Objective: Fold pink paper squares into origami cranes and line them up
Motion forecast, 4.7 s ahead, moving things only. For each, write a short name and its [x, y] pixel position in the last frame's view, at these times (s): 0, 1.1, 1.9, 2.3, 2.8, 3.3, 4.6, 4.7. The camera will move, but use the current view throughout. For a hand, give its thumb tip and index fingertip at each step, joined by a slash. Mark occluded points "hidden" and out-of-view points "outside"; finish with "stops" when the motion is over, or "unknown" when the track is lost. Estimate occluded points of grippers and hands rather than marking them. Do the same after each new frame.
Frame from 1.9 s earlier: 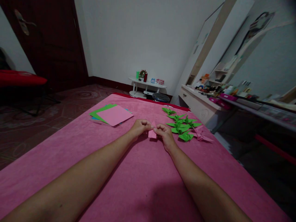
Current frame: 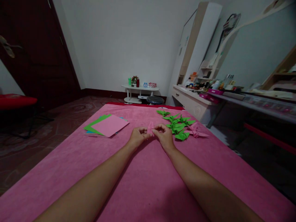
left hand: [155, 135]/[151, 134] [150, 133]/[150, 132] stops

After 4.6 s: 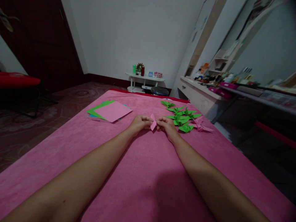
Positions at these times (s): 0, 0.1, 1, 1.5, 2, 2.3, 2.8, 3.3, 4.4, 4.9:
left hand: [154, 124]/[153, 122] [154, 124]/[154, 122] [156, 123]/[154, 117] [156, 124]/[153, 118] [156, 124]/[154, 120] [154, 121]/[155, 121] [155, 121]/[154, 121] [156, 123]/[153, 117] [155, 121]/[151, 123] [158, 120]/[159, 121]

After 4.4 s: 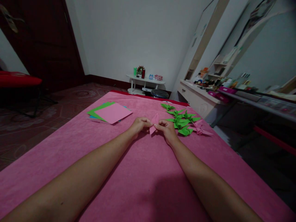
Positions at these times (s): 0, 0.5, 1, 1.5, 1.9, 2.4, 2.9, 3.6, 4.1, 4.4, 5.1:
pink origami paper crane: [154, 125] [157, 124] [154, 118] [154, 122] stops
left hand: [155, 124]/[151, 126] [157, 123]/[159, 123] [154, 121]/[154, 120] [154, 123]/[153, 124] [154, 124]/[153, 123] [154, 124]/[153, 115] [155, 125]/[154, 124] [152, 126]/[153, 123] [155, 126]/[153, 125] [156, 125]/[154, 120] [155, 124]/[153, 119]
right hand: [155, 124]/[159, 129] [159, 121]/[160, 125] [160, 119]/[160, 118] [156, 123]/[157, 123] [156, 124]/[158, 119] [156, 124]/[158, 123] [156, 126]/[156, 123] [158, 127]/[154, 125] [158, 127]/[154, 126] [157, 124]/[157, 120] [158, 123]/[158, 122]

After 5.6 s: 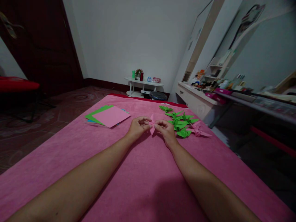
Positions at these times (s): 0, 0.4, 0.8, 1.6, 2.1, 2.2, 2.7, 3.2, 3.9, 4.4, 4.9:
left hand: [154, 126]/[151, 122] [153, 126]/[151, 122] [152, 126]/[150, 120] [155, 128]/[155, 126] [154, 126]/[153, 125] [154, 127]/[154, 127] [155, 127]/[155, 129] [156, 130]/[156, 130] [151, 123]/[151, 122] [150, 118]/[151, 125] [151, 121]/[149, 125]
right hand: [156, 125]/[157, 125] [155, 125]/[156, 126] [155, 125]/[159, 125] [156, 126]/[158, 126] [154, 124]/[155, 121] [154, 124]/[155, 122] [157, 123]/[157, 126] [161, 120]/[160, 126] [154, 128]/[156, 127] stops

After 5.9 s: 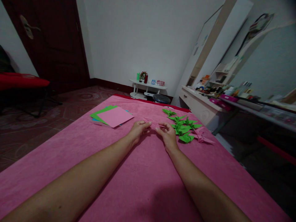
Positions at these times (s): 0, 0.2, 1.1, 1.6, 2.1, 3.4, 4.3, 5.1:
pink origami paper crane: [152, 125] [153, 125] [153, 126] [154, 127] [154, 125] [151, 123] [156, 129] [160, 125]
left hand: [153, 123]/[149, 127] [152, 122]/[149, 126] [155, 125]/[152, 129] [156, 125]/[152, 129] [155, 126]/[151, 130] [154, 125]/[151, 127] [157, 130]/[153, 133] [159, 129]/[154, 129]
right hand: [157, 128]/[160, 125] [158, 127]/[160, 126] [157, 126]/[158, 131] [157, 127]/[159, 130] [158, 126]/[159, 129] [154, 129]/[155, 132] [157, 128]/[159, 131] [161, 125]/[162, 129]

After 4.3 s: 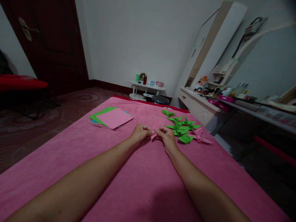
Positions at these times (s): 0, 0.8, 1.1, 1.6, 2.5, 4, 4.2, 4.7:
pink origami paper crane: [155, 130] [159, 126] [158, 122] [153, 123] [152, 132] [158, 127] stops
left hand: [157, 131]/[152, 134] [158, 130]/[154, 130] [154, 126]/[154, 129] [151, 125]/[151, 127] [144, 131]/[142, 133] [153, 127]/[152, 129] [153, 127]/[153, 129] [151, 127]/[155, 127]
right hand: [156, 129]/[159, 132] [160, 126]/[161, 130] [166, 123]/[159, 126] [158, 128]/[158, 126] [162, 133]/[162, 132] [164, 125]/[164, 126] stops

